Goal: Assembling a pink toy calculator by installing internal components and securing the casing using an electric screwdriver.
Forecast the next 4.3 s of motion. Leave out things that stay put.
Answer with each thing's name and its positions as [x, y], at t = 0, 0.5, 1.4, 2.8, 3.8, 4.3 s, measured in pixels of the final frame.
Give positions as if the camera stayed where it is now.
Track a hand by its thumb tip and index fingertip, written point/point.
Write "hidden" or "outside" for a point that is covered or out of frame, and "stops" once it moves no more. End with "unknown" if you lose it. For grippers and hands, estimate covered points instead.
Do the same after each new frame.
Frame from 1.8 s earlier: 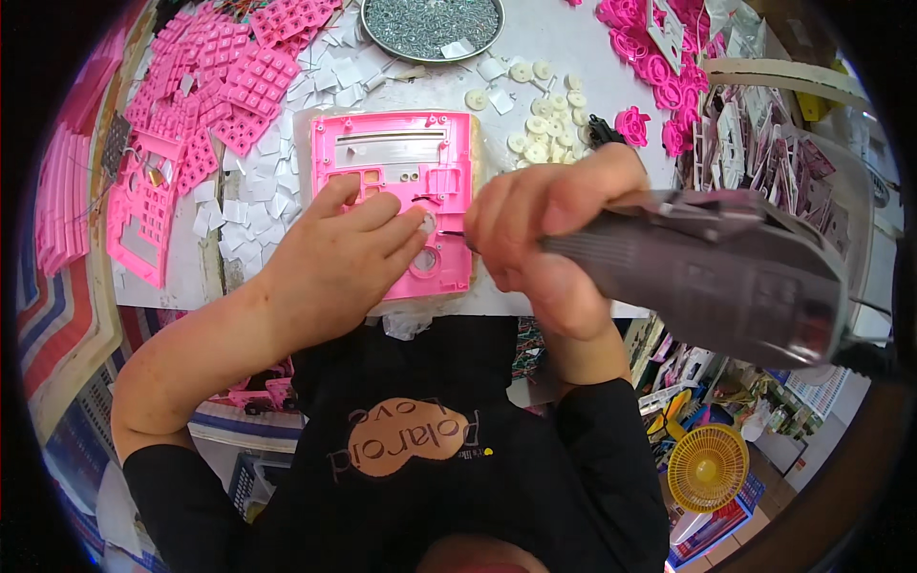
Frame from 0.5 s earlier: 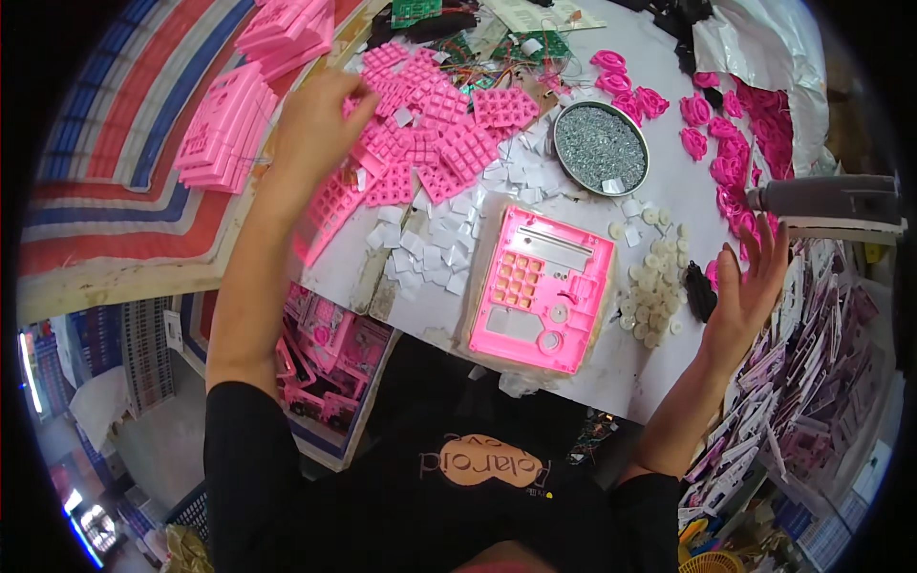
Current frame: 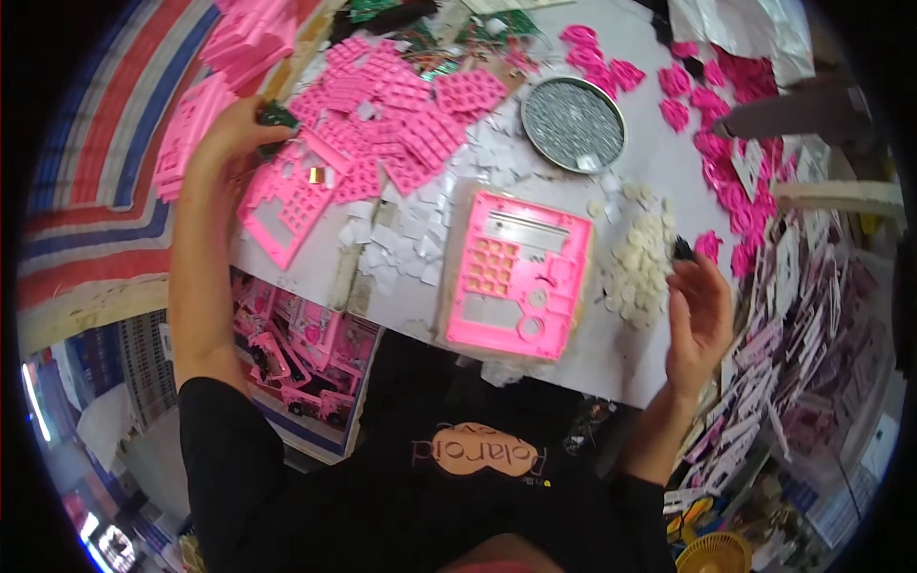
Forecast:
brown and green circuit board with wires: [275, 119] [266, 131] [270, 131] [466, 288] [373, 234] [380, 257]
pink keypad button sheet: hidden hidden [493, 304] hidden [496, 262] [496, 262]
left hand: [284, 130]/[274, 110] [364, 134]/[346, 122] [258, 158]/[255, 146] [405, 308]/[391, 267] [359, 253]/[378, 202] [366, 275]/[388, 230]
right hand: [673, 296]/[699, 255] [596, 306]/[596, 286] [507, 296]/[509, 276] [474, 288]/[451, 250] [464, 344]/[454, 296] [537, 297]/[519, 273]

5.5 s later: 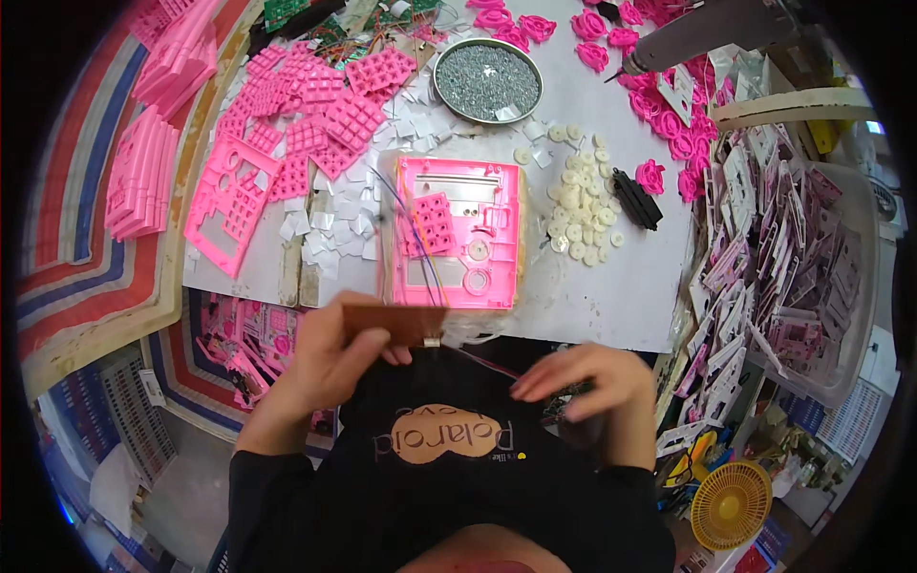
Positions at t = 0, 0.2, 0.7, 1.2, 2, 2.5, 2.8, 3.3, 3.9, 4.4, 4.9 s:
brown and green circuit board with wires: [393, 325] [460, 378] [432, 364] [431, 341] [434, 231] [432, 225] [434, 223] [430, 221] [429, 231] stops
left hand: [382, 331]/[396, 313] [433, 388]/[447, 374] [419, 382]/[423, 364] [421, 356]/[422, 336] [406, 370]/[396, 288] [420, 310]/[417, 249] [424, 317]/[422, 252] [413, 318]/[418, 247] [468, 92]/[461, 82] [483, 59]/[465, 56] [471, 90]/[456, 89]
right hand: [566, 395]/[533, 372] [578, 388]/[558, 316] [426, 319]/[416, 231] [473, 350]/[422, 295] [441, 223]/[440, 199] [453, 198]/[457, 149] [448, 285]/[440, 231] [434, 280]/[430, 228] [432, 289]/[431, 230] stops

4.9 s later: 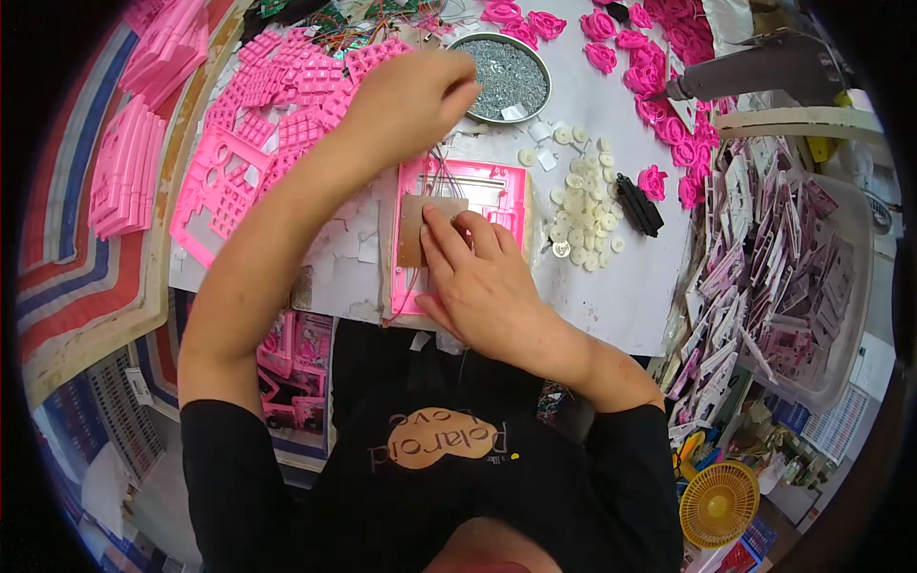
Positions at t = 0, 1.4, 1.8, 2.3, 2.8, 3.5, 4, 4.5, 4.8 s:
grey electric screwdriver: [764, 70] [699, 269] [694, 261] [646, 219] [639, 200] [684, 256] [657, 229] [584, 280] [614, 240]
left hand: [481, 87]/[464, 85] [462, 293]/[452, 280] [463, 295]/[451, 284] [453, 281]/[444, 273] [422, 281]/[413, 274] [442, 267]/[439, 256] [469, 90]/[452, 88] [482, 85]/[474, 85] [425, 217]/[413, 207]
right hand: [430, 295]/[433, 233] [555, 324]/[562, 245] [509, 319]/[517, 239] [466, 269]/[483, 219] [475, 197]/[500, 168] [529, 274]/[533, 195] [494, 243]/[515, 192] [415, 280]/[438, 253] [428, 276]/[446, 235]

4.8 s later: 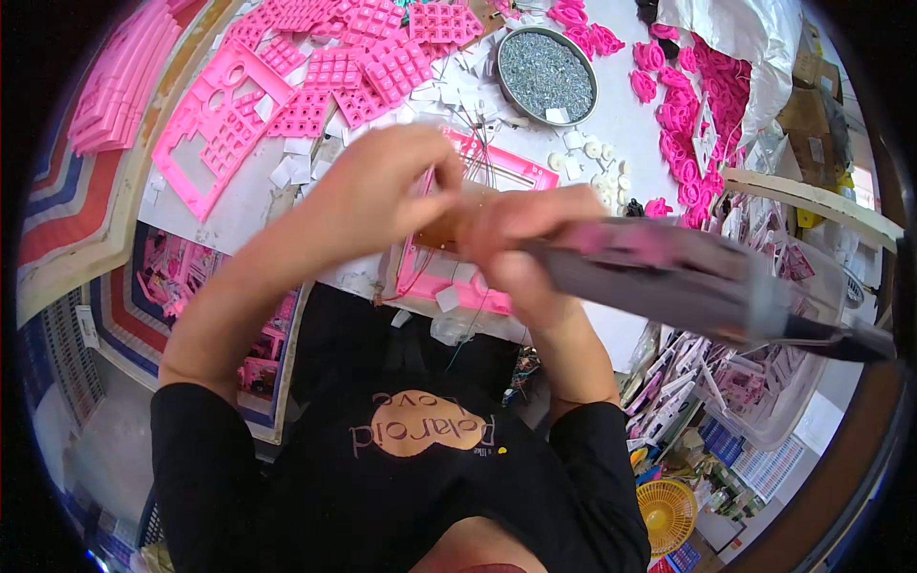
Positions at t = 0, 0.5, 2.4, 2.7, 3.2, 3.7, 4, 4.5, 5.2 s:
grey electric screwdriver: [652, 272] [684, 307] [802, 183] stops
small white backing paper: [447, 298] [447, 298] hidden hidden hidden hidden hidden [433, 247] [437, 248]
left hand: [457, 199]/[445, 185] [435, 263]/[432, 249] [430, 258]/[428, 244] [429, 251]/[431, 243] [421, 248]/[425, 239] [427, 251]/[427, 240] [430, 250]/[431, 242] [426, 250]/[433, 245] [432, 254]/[446, 233]
right hand: [487, 273]/[517, 233] [543, 312]/[561, 255] [452, 245]/[450, 235] [454, 246]/[454, 239] [456, 241]/[456, 234] [457, 239]/[463, 228] [460, 250]/[462, 234] [450, 271]/[457, 259] [440, 281]/[440, 272]

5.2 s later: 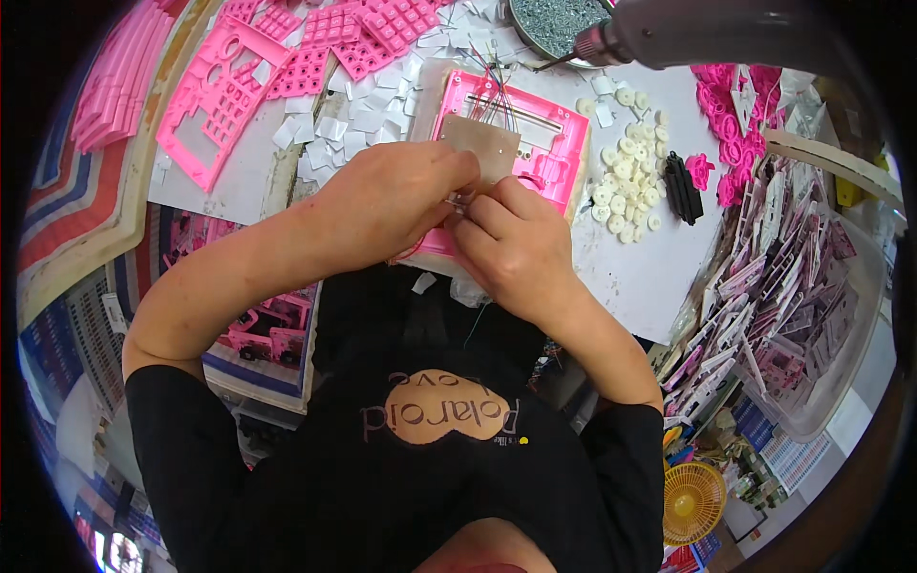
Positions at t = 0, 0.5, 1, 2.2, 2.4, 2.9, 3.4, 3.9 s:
small white backing paper: [456, 201] [453, 178] hidden hidden hidden hidden hidden hidden
left hand: [450, 207]/[464, 184] [442, 166]/[441, 134] [369, 203]/[369, 226] [419, 241]/[440, 213] [401, 255]/[434, 219] [436, 266]/[454, 252] [437, 264]/[450, 249] [467, 274]/[499, 260]
right hand: [462, 238]/[460, 226] [473, 257]/[454, 234] [468, 251]/[452, 210] [508, 235]/[507, 210] [489, 255]/[487, 226] [514, 253]/[540, 255] [509, 271]/[529, 272] [523, 272]/[534, 266]

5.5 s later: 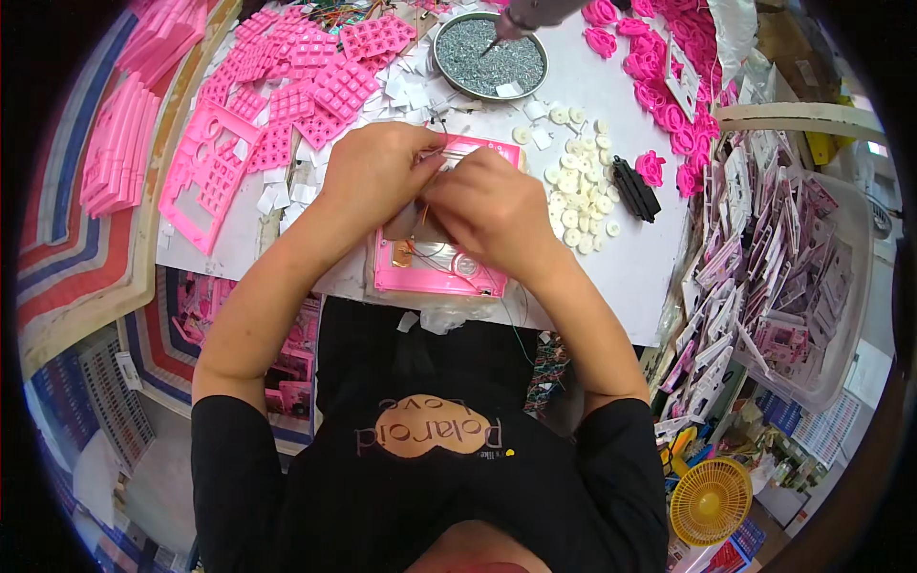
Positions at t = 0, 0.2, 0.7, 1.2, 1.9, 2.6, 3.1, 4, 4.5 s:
left hand: [438, 160]/[436, 144] [438, 155]/[436, 147] [440, 165]/[436, 153] [450, 169]/[449, 160] [458, 189]/[452, 187] [452, 170]/[442, 159] [452, 163]/[444, 159] [460, 166]/[455, 162] [459, 168]/[455, 164]
right hand: [436, 202]/[422, 188] [434, 224]/[412, 207] [484, 161]/[477, 148] [467, 231]/[471, 223] [466, 230]/[474, 222] [489, 197]/[486, 189] [497, 191]/[495, 176] [482, 193]/[483, 182] [477, 198]/[480, 188]

